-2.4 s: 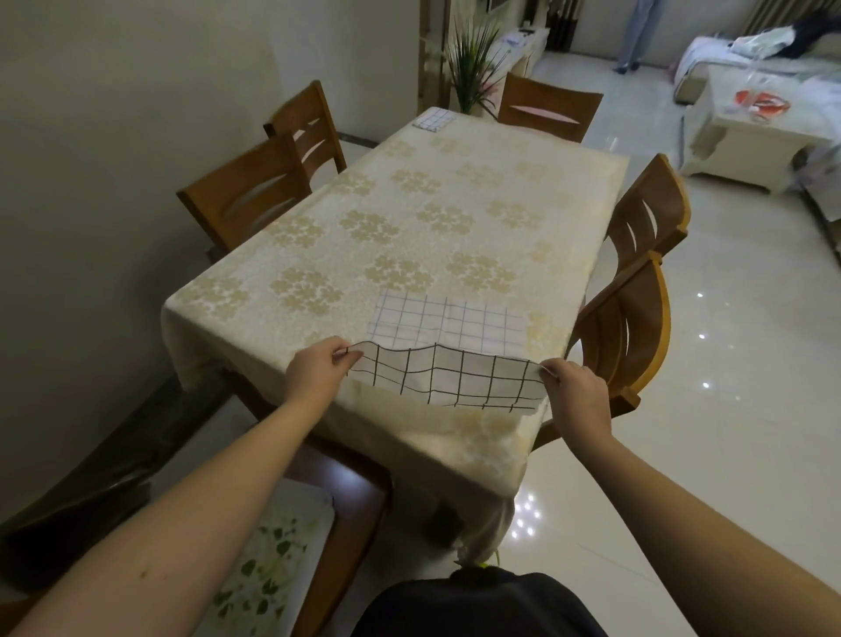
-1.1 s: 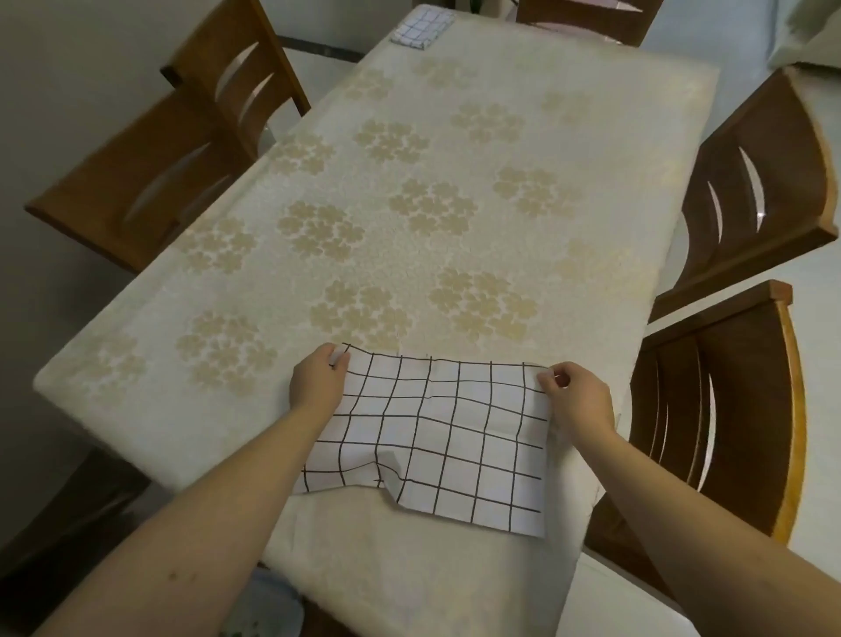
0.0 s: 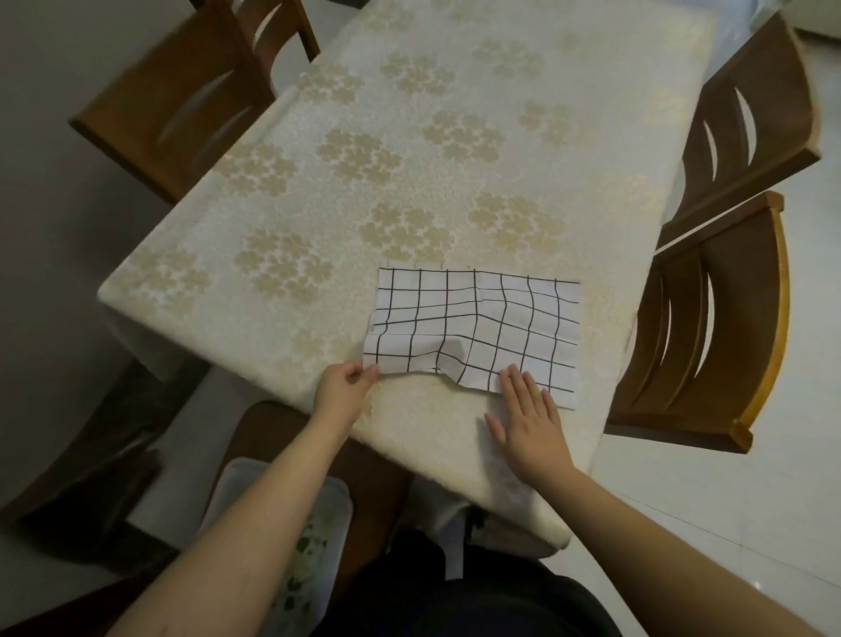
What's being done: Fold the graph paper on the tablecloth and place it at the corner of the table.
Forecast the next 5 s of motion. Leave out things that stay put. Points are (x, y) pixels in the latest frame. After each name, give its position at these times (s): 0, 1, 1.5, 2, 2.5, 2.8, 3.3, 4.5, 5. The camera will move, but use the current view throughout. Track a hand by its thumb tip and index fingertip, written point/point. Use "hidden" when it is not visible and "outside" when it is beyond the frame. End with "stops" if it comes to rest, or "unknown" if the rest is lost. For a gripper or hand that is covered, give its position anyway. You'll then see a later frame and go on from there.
white black-grid graph paper: (473, 331) (461, 339) (461, 337) (461, 335) (463, 335) (462, 336) (464, 341) (520, 338) (517, 338)
left hand: (377, 366)/(379, 377) (441, 369)/(439, 333) (456, 370)/(449, 328) (461, 367)/(456, 327) (363, 372)/(342, 353) (362, 393)/(345, 399) (385, 370)/(362, 353) (509, 366)/(488, 336) (504, 373)/(491, 333)
right hand: (490, 412)/(506, 371) (456, 414)/(465, 372) (488, 395)/(501, 354) (506, 381)/(515, 342) (514, 382)/(517, 346) (470, 422)/(469, 385) (474, 417)/(468, 379) (558, 326)/(564, 298) (540, 360)/(542, 319)

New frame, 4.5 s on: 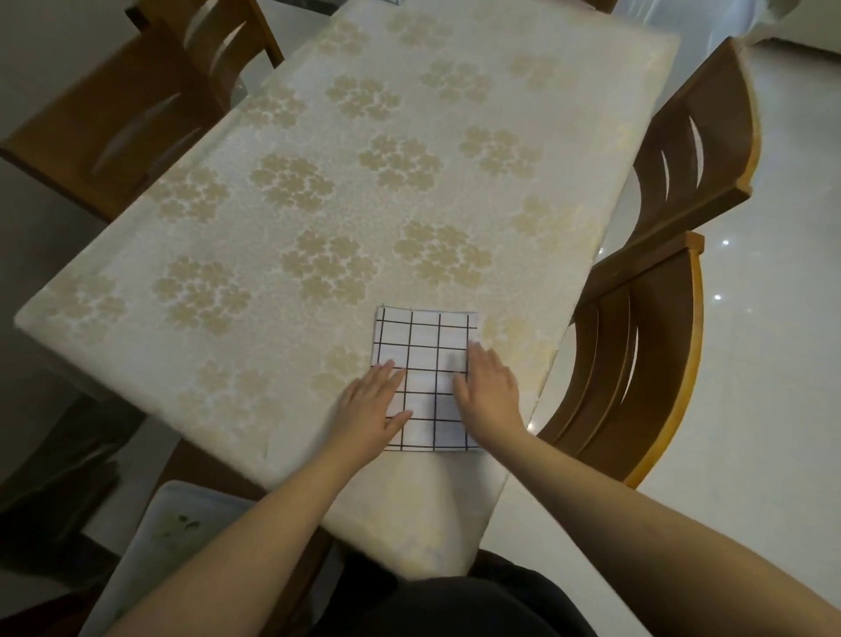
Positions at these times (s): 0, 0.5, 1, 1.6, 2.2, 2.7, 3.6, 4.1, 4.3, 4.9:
white black-grid graph paper: (426, 378) (426, 377) (425, 379) (428, 375) (421, 409) (418, 412) (422, 412) (420, 415) (428, 407) (450, 516)
left hand: (409, 408)/(400, 373) (412, 413)/(404, 370) (382, 338)/(370, 342) (399, 324)/(389, 315) (364, 384)/(377, 385) (379, 399)/(388, 368) (401, 387)/(398, 365) (381, 387)/(371, 383) (377, 386)/(371, 387) (389, 523)/(389, 508)
right hand: (459, 369)/(472, 338) (444, 402)/(455, 357) (445, 433)/(476, 368) (451, 436)/(499, 373) (487, 423)/(512, 381) (476, 407)/(481, 375) (443, 389)/(463, 370) (465, 393)/(469, 379) (469, 385)/(492, 395) (489, 487)/(486, 475)

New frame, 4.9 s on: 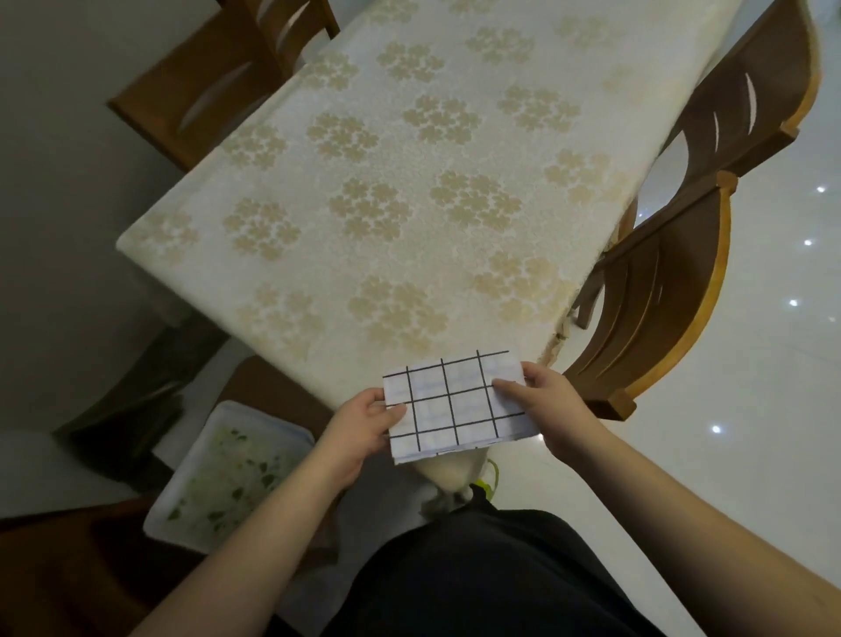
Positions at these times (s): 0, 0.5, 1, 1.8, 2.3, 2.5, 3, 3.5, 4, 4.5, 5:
white black-grid graph paper: (457, 406) (477, 548) (607, 625) outside outside outside outside outside outside outside outside
left hand: (404, 409)/(405, 400) (401, 518)/(403, 508) (521, 561)/(526, 558) outside outside outside outside outside outside outside outside
right hand: (493, 380)/(491, 372) (543, 539)/(540, 526) outside outside outside outside outside outside outside outside outside

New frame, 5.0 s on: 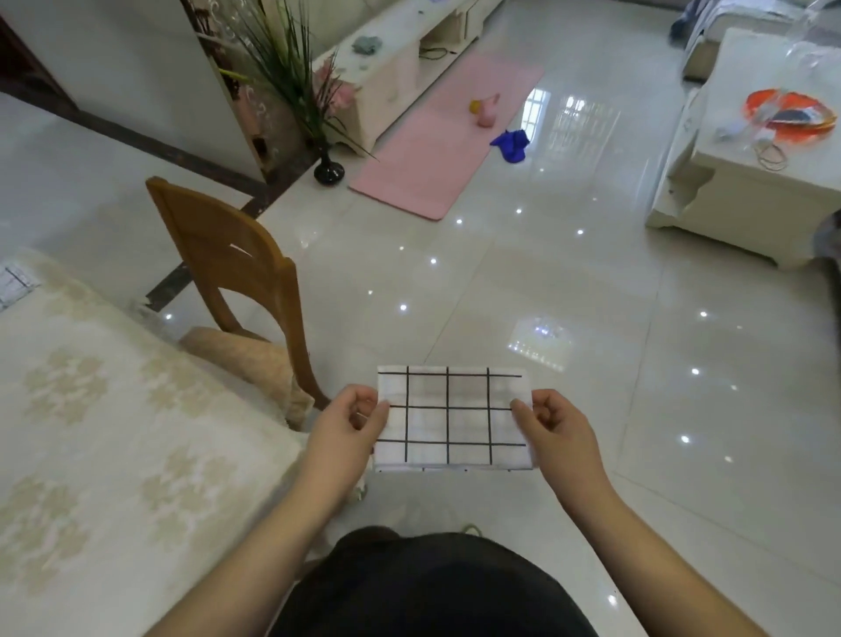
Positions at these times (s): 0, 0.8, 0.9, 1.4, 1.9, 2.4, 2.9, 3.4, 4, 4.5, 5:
white black-grid graph paper: (453, 418) (373, 178) (365, 159) (337, 86) (243, 73) (138, 64) (42, 56) outside outside outside outside
left hand: (388, 401)/(384, 401) (324, 191)/(329, 194) (319, 174)/(320, 173) (297, 109)/(301, 111) (210, 98)/(217, 105) (109, 96)/(115, 96) (23, 92)/(29, 90) outside outside outside outside
right hand: (516, 400)/(519, 416) (418, 170)/(416, 182) (409, 155)/(408, 168) (366, 80)/(365, 88) (264, 63)/(265, 70) (158, 55)/(160, 63) (52, 57)/(56, 66) outside outside outside outside

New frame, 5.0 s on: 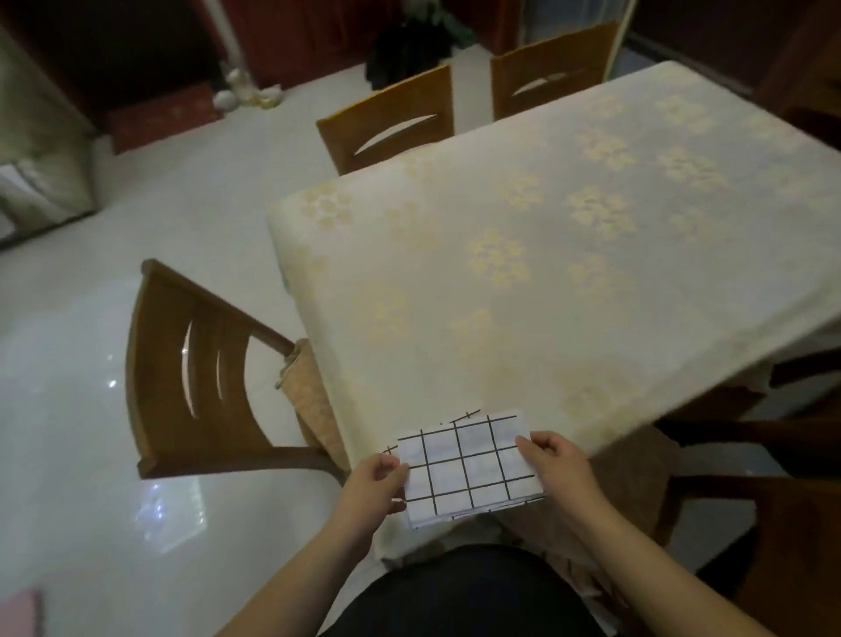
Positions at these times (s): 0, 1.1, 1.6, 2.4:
white black-grid graph paper: (469, 468) (444, 465) (436, 458) (436, 458)
left hand: (407, 463)/(404, 471) (393, 472)/(387, 477) (436, 479)/(410, 445) (440, 486)/(402, 437)
right hand: (517, 438)/(520, 441) (483, 433)/(491, 427) (441, 463)/(435, 431) (439, 465)/(430, 423)

